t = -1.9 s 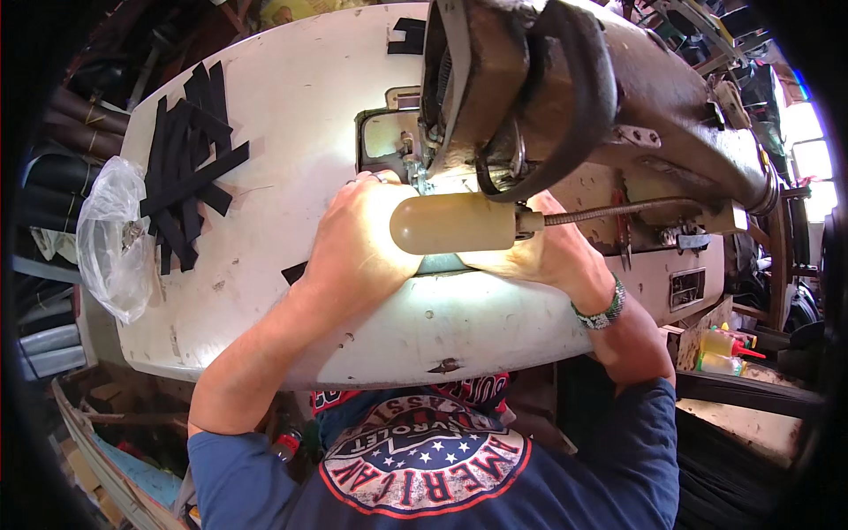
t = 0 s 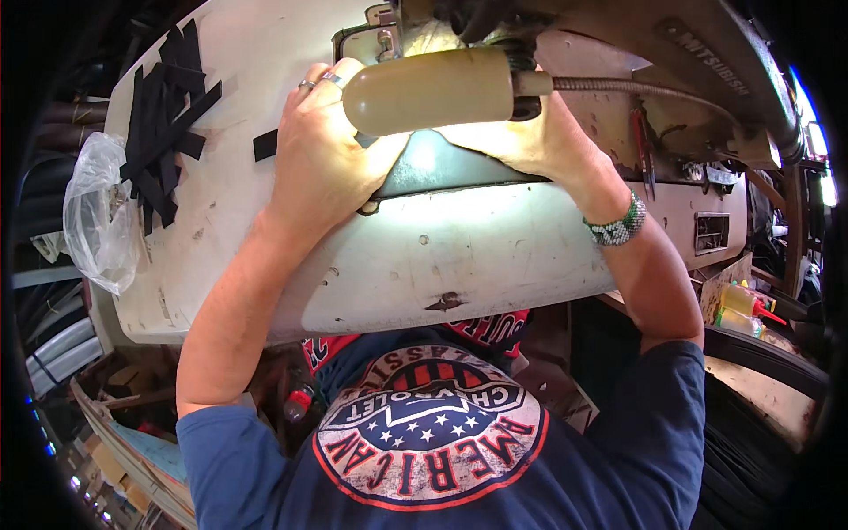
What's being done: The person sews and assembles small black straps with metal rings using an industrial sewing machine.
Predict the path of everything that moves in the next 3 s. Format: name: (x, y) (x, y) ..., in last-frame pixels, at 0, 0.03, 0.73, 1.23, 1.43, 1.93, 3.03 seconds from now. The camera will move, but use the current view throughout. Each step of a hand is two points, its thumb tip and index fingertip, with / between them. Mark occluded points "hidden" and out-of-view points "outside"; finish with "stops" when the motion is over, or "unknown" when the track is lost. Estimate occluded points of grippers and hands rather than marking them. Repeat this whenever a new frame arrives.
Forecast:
black strap with metal buckle: (360, 138) (361, 138) (373, 138) (374, 136) (371, 136) (361, 104) (262, 152)
left hand: (408, 123)/(399, 99) (407, 123)/(399, 98) (407, 125)/(406, 102) (403, 124)/(402, 99) (408, 123)/(403, 100) (403, 121)/(380, 87) (403, 123)/(393, 104)

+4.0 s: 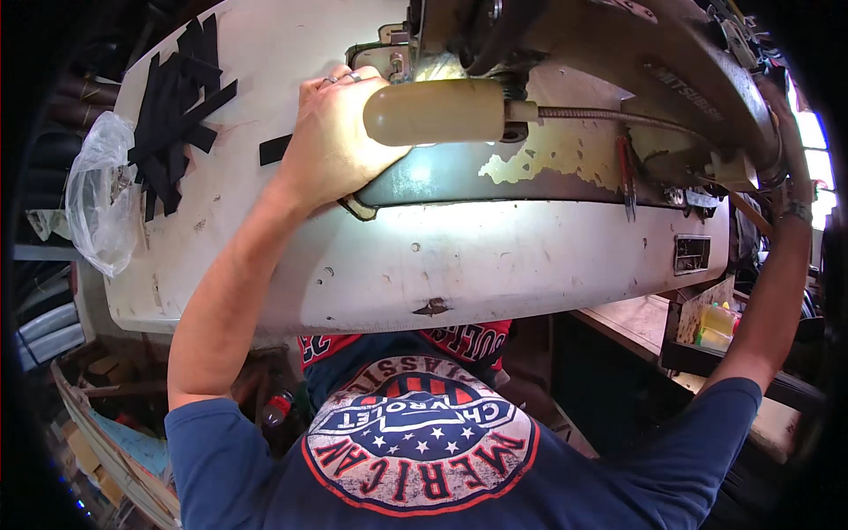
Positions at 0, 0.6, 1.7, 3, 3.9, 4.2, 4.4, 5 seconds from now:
black strap with metal buckle: (274, 150) (270, 158) (265, 157) (364, 133) (379, 132) (362, 133) (377, 133) (377, 127)
sewing machine handwheel: (775, 156) (791, 174) (791, 174) (788, 172) (776, 176) stops
left hand: (414, 139)/(400, 115) (400, 148)/(392, 124) (394, 146)/(381, 126) (393, 159)/(391, 112) (395, 147)/(387, 124) (397, 147)/(379, 120) (391, 146)/(384, 122) (390, 137)/(380, 120)
right hand: (779, 148)/(776, 124) (787, 175)/(792, 139) (791, 153)/(791, 133) (795, 159)/(796, 136) (760, 237)/(782, 218) (441, 157)/(443, 116) (446, 157)/(444, 117) (450, 150)/(451, 121)

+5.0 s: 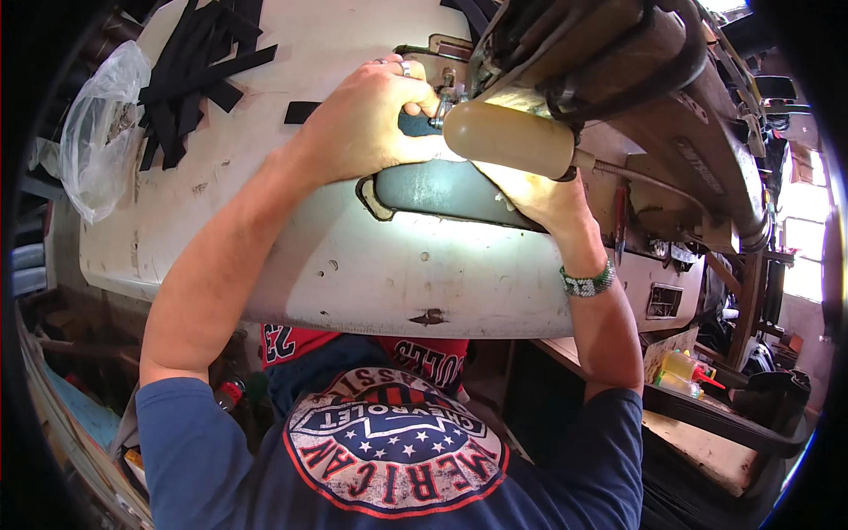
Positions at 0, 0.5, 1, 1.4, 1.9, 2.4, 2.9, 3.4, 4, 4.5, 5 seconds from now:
black strap with metal buckle: (415, 125) (410, 113) (419, 113) (406, 111) (402, 114) (413, 114) (411, 117) (406, 110) (424, 114) (398, 69) (397, 65)
left hand: (426, 137)/(422, 119) (417, 130)/(418, 118) (421, 127)/(426, 120) (411, 122)/(414, 112) (407, 120)/(404, 112) (418, 118)/(440, 105) (413, 124)/(419, 115) (412, 118)/(408, 107) (422, 119)/(432, 106) (389, 75)/(406, 51) (391, 78)/(405, 56)
right hand: (477, 163)/(485, 136) (484, 159)/(499, 129) (503, 159)/(517, 135) (770, 287)/(761, 235) (763, 202)/(751, 191) (768, 203)/(756, 192) (767, 228)/(769, 210) (780, 247)/(784, 244) (776, 235)/(772, 211) (770, 201)/(761, 191) (712, 283)/(712, 269)

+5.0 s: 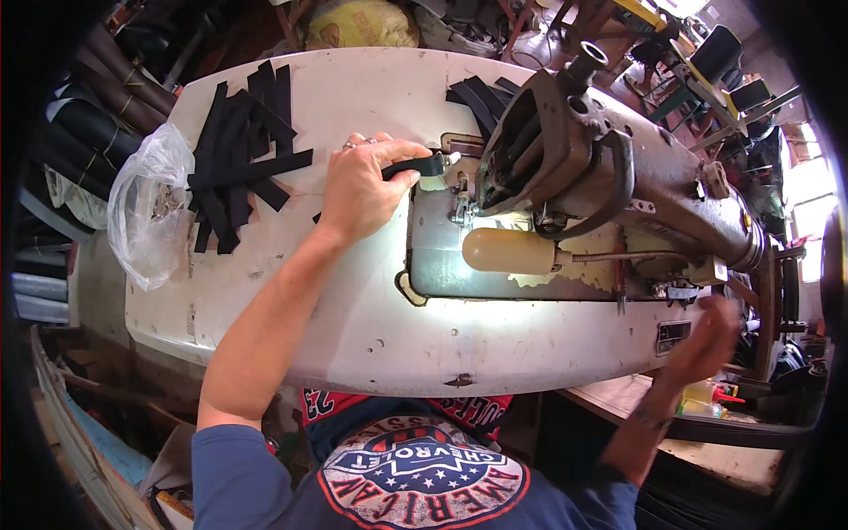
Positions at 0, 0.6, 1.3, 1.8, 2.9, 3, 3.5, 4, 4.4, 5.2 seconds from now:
black strap with metal buckle: (413, 166) (448, 158) (466, 165) (471, 167) hidden hidden hidden hidden hidden hidden
black webbing strap: (250, 170) (250, 170) (250, 170) (250, 170) hidden hidden hidden hidden hidden (229, 150)
sewing machine handwheel: (753, 249) (753, 249) (753, 249) (753, 249) (741, 237) (731, 236) (732, 236) (733, 236) (733, 236) (748, 255)
left hand: (410, 177)/(419, 156) (438, 166)/(447, 158) (447, 166)/(453, 160) (453, 167)/(453, 165) (445, 145)/(462, 133) (431, 149)/(448, 136) (355, 143)/(376, 134) (360, 251)/(388, 236) (410, 72)/(427, 53) (227, 170)/(234, 155)
right hand: (706, 312)/(706, 299) (493, 143)/(477, 135) (491, 169)/(483, 157) (498, 168)/(495, 159) (759, 188)/(752, 179) (735, 204)/(728, 196) (725, 232)/(725, 221) (706, 355)/(705, 347) (722, 279)/(718, 270) (783, 208)/(788, 178)

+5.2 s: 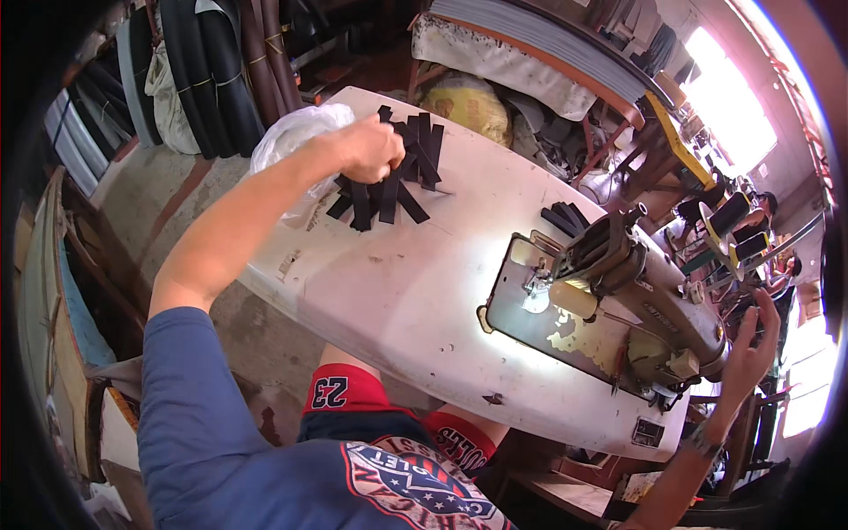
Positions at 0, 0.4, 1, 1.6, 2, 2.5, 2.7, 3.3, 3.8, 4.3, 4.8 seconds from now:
black webbing strap: (395, 162) (417, 282) (433, 261) (433, 248) (446, 246) (482, 263) (451, 328) (506, 429) (503, 399) (454, 418) (456, 416)
small metal buckle: hidden hidden hidden hidden hidden (310, 197) (419, 348) (460, 455) (434, 386) (437, 364) (439, 364)
left hand: (381, 174)/(388, 167) (383, 268)/(382, 262) (315, 165)/(320, 160) (290, 179)/(296, 173) (293, 159)/(298, 155) (305, 210)/(300, 204) (416, 355)/(407, 350) (454, 457)/(468, 451) (429, 389)/(444, 377) (430, 364)/(447, 348) (428, 367)/(446, 351)
right hand: (748, 315)/(755, 294) (440, 301)/(438, 283) (452, 284)/(449, 282) (451, 277)/(448, 277) (458, 269)/(454, 273) (481, 270)/(478, 266) (422, 373)/(435, 357) (465, 461)/(471, 452) (502, 415)/(494, 409) (457, 408)/(446, 400) (460, 415)/(447, 406)

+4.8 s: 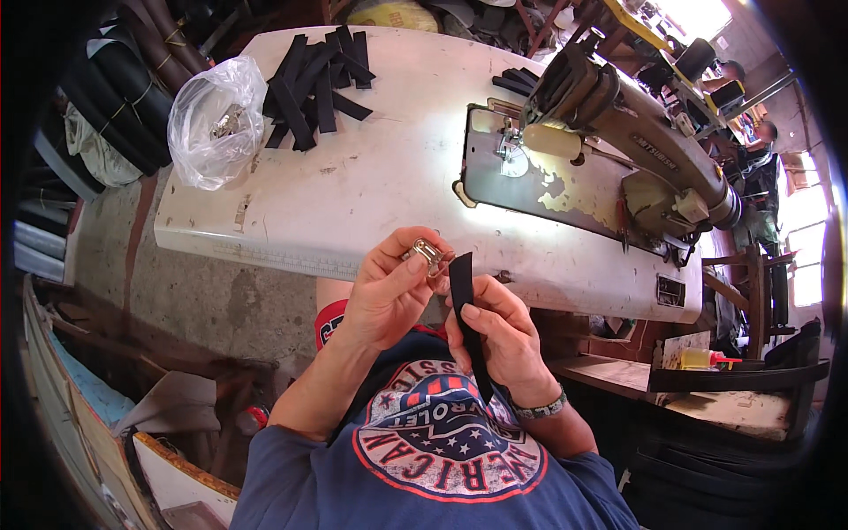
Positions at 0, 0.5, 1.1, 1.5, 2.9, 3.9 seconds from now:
black webbing strap: (465, 313) (461, 304) (465, 292) (460, 301) (462, 312) (463, 302)
small metal buckle: (425, 254) (435, 264) (438, 269) (438, 299) (417, 301) (422, 296)
left hand: (414, 262)/(430, 238) (420, 266)/(440, 253) (432, 271)/(446, 263) (436, 275)/(442, 280) (442, 312)/(436, 304) (430, 301)/(425, 290)
right hand: (469, 308)/(451, 302) (465, 304)/(452, 305) (460, 298)/(457, 303) (453, 305)/(453, 310) (453, 323)/(449, 314) (452, 306)/(449, 300)

